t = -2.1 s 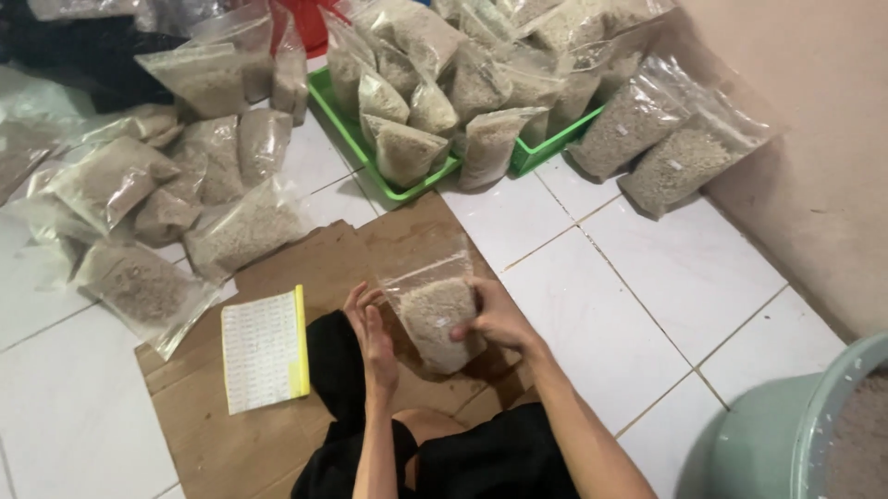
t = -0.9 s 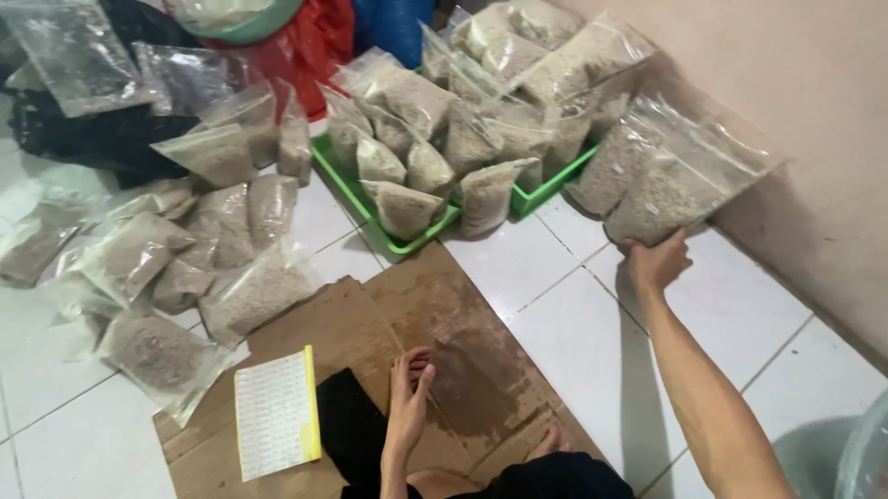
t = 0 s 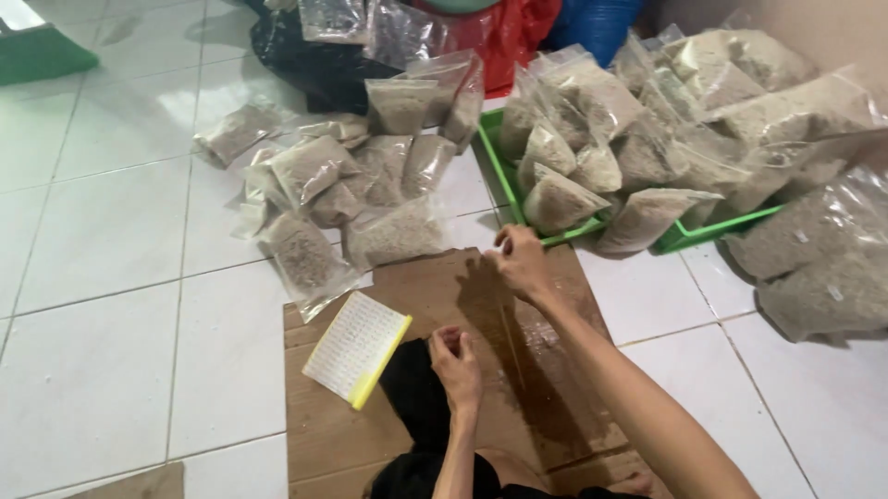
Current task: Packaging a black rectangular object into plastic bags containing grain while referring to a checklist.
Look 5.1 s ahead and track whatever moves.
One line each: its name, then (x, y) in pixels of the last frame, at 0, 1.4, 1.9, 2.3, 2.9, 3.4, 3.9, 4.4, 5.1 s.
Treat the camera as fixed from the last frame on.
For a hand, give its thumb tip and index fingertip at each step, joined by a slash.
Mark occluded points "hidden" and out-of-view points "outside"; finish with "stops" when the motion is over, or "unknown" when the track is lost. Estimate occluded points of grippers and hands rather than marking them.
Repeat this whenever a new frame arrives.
unlabelled zip bag of grain: (397, 233) (527, 325) (536, 321) (537, 320) (542, 329) (549, 329) (541, 318) (551, 323) (551, 324)
left hand: (467, 338)/(458, 330) (563, 355)/(483, 303) (561, 363)/(498, 302) (561, 363)/(498, 300) (571, 385)/(510, 304) (535, 352)/(525, 331) (531, 348)/(506, 323) (551, 356)/(509, 307) (555, 362)/(515, 307)
right hand: (488, 253)/(497, 250) (570, 323)/(608, 349) (570, 305)/(602, 334) (559, 304)/(599, 282) (580, 328)/(588, 342) (545, 335)/(545, 345) (565, 321)/(569, 299) (592, 321)/(614, 350) (563, 339)/(570, 334)

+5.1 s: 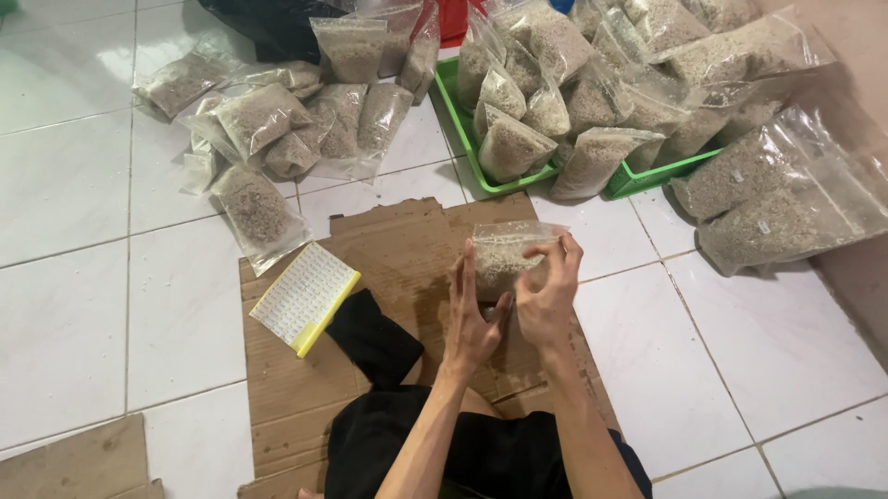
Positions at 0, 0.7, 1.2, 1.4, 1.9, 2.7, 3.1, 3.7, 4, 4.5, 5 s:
unlabelled zip bag of grain: (509, 261) (510, 263) (511, 257) (511, 257) (511, 257) (509, 260) (511, 258) (510, 257) (502, 266) (497, 282) (487, 278)
left hand: (512, 294)/(472, 243) (501, 263)/(484, 277) (514, 272)/(500, 279) (508, 273)/(499, 282) (514, 275)/(504, 281) (509, 263)/(499, 268) (520, 267)/(506, 274) (507, 270)/(506, 262) (530, 312)/(504, 245) (467, 278)/(463, 272) (487, 279)/(476, 294)
right hand: (520, 273)/(526, 266) (522, 279)/(522, 258) (512, 270)/(534, 280) (515, 271)/(535, 276) (516, 274)/(533, 263) (516, 271)/(538, 283) (513, 264)/(537, 269) (522, 275)/(548, 255) (529, 270)/(551, 257) (513, 266)/(536, 239) (513, 289)/(529, 307)

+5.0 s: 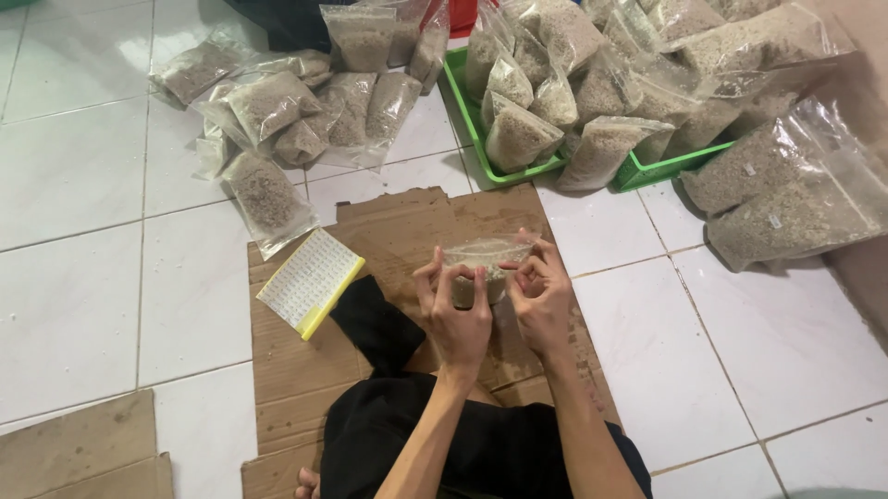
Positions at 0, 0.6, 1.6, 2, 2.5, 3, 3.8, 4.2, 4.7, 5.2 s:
left hand: (485, 268)/(473, 283) (493, 274)/(479, 267) (478, 273)/(470, 273) (469, 269)/(451, 259) (452, 256)/(434, 253) (455, 257)/(435, 252) stops
right hand: (510, 279)/(526, 297) (498, 279)/(505, 288) (501, 276)/(507, 280) (502, 276)/(510, 277) (505, 285)/(510, 267) (512, 282)/(517, 286) (497, 285)/(491, 278) (497, 287)/(503, 287) (490, 284)/(499, 289) (507, 286)/(501, 272)

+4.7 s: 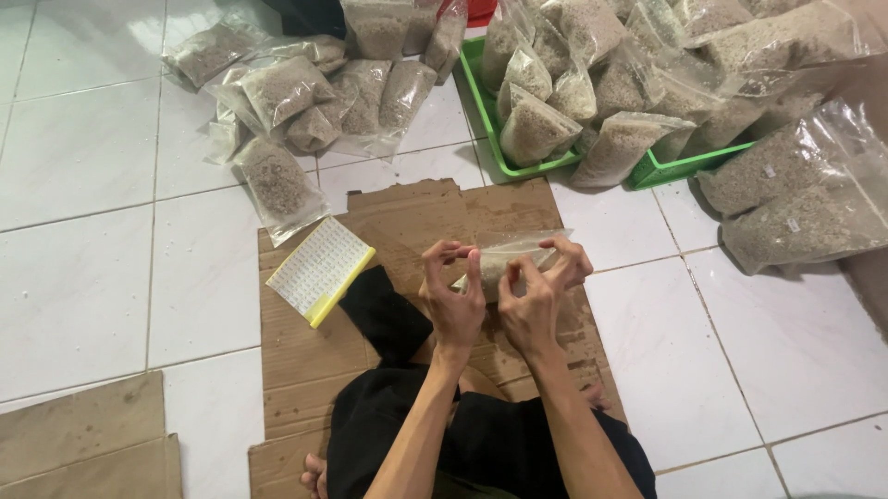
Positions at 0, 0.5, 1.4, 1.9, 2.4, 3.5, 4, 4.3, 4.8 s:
unlabelled zip bag of grain: (501, 268) (501, 268) (509, 274) (506, 277) (494, 282) (498, 285) (504, 284) (503, 282) (509, 284)
left hand: (477, 250)/(461, 244) (475, 253)/(458, 241) (478, 268)/(489, 234) (476, 276)/(483, 255) (473, 281)/(460, 265) (491, 281)/(471, 269) (511, 281)/(499, 264) (512, 281)/(497, 265) (526, 275)/(515, 258)
right hand: (507, 276)/(517, 281) (522, 279)/(518, 265) (524, 257)/(535, 264) (526, 258)/(537, 273) (513, 270)/(525, 271) (519, 271)/(532, 273) (519, 272)/(533, 278) (520, 271)/(540, 276) (529, 268)/(544, 273)

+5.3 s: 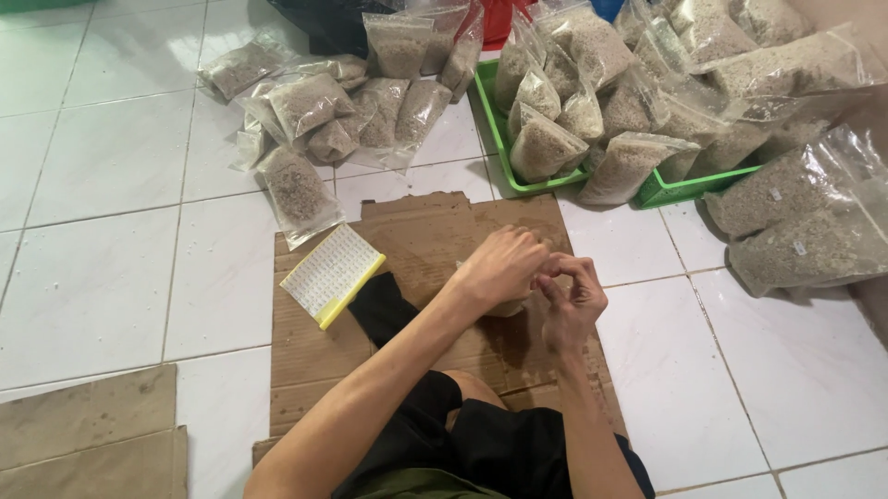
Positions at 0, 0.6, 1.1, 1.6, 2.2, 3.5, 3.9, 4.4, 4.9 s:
left hand: (536, 280)/(530, 262) (535, 280)/(529, 267) (549, 276)/(543, 258) (542, 272)/(544, 263) (549, 276)/(546, 266) (538, 288)/(525, 267) (524, 289)/(515, 261) (523, 278)/(507, 260) (512, 281)/(493, 261)
right hand: (530, 270)/(539, 276) (568, 260)/(545, 264) (573, 251)/(539, 266) (586, 261)/(538, 244) (589, 267)/(542, 241) (591, 269)/(528, 241) (587, 278)/(534, 257) (578, 269)/(553, 300) (580, 275)/(536, 279)

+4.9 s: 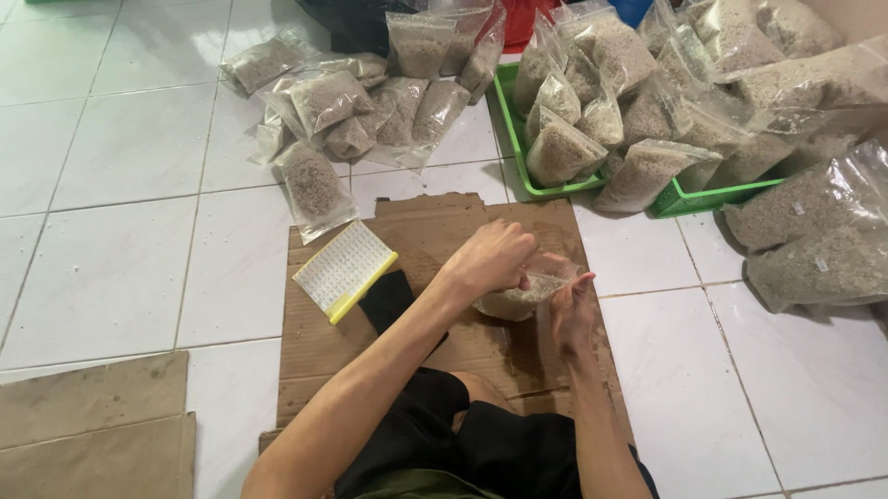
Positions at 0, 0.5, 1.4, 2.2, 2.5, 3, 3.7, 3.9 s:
unlabelled zip bag of grain: (522, 291) (523, 289) (519, 290) (516, 288) (515, 287) (583, 259) (674, 276) (669, 277)
black cloth: (394, 308) (394, 308) (394, 308) (394, 308) (394, 308) (419, 307) (582, 323) (513, 252)
left hand: (530, 287)/(512, 266) (521, 291)/(510, 260) (505, 281)/(493, 255) (489, 276)/(477, 260) (448, 305)/(432, 263) (431, 350)/(429, 320) (561, 349)/(570, 329) (477, 304)/(491, 273)
right hand: (599, 283)/(553, 286) (603, 272)/(547, 266) (600, 273)/(552, 246) (523, 326)/(521, 282) (506, 319)/(521, 283) (577, 267)/(589, 263) (646, 289)/(675, 292) (643, 283)/(672, 285)

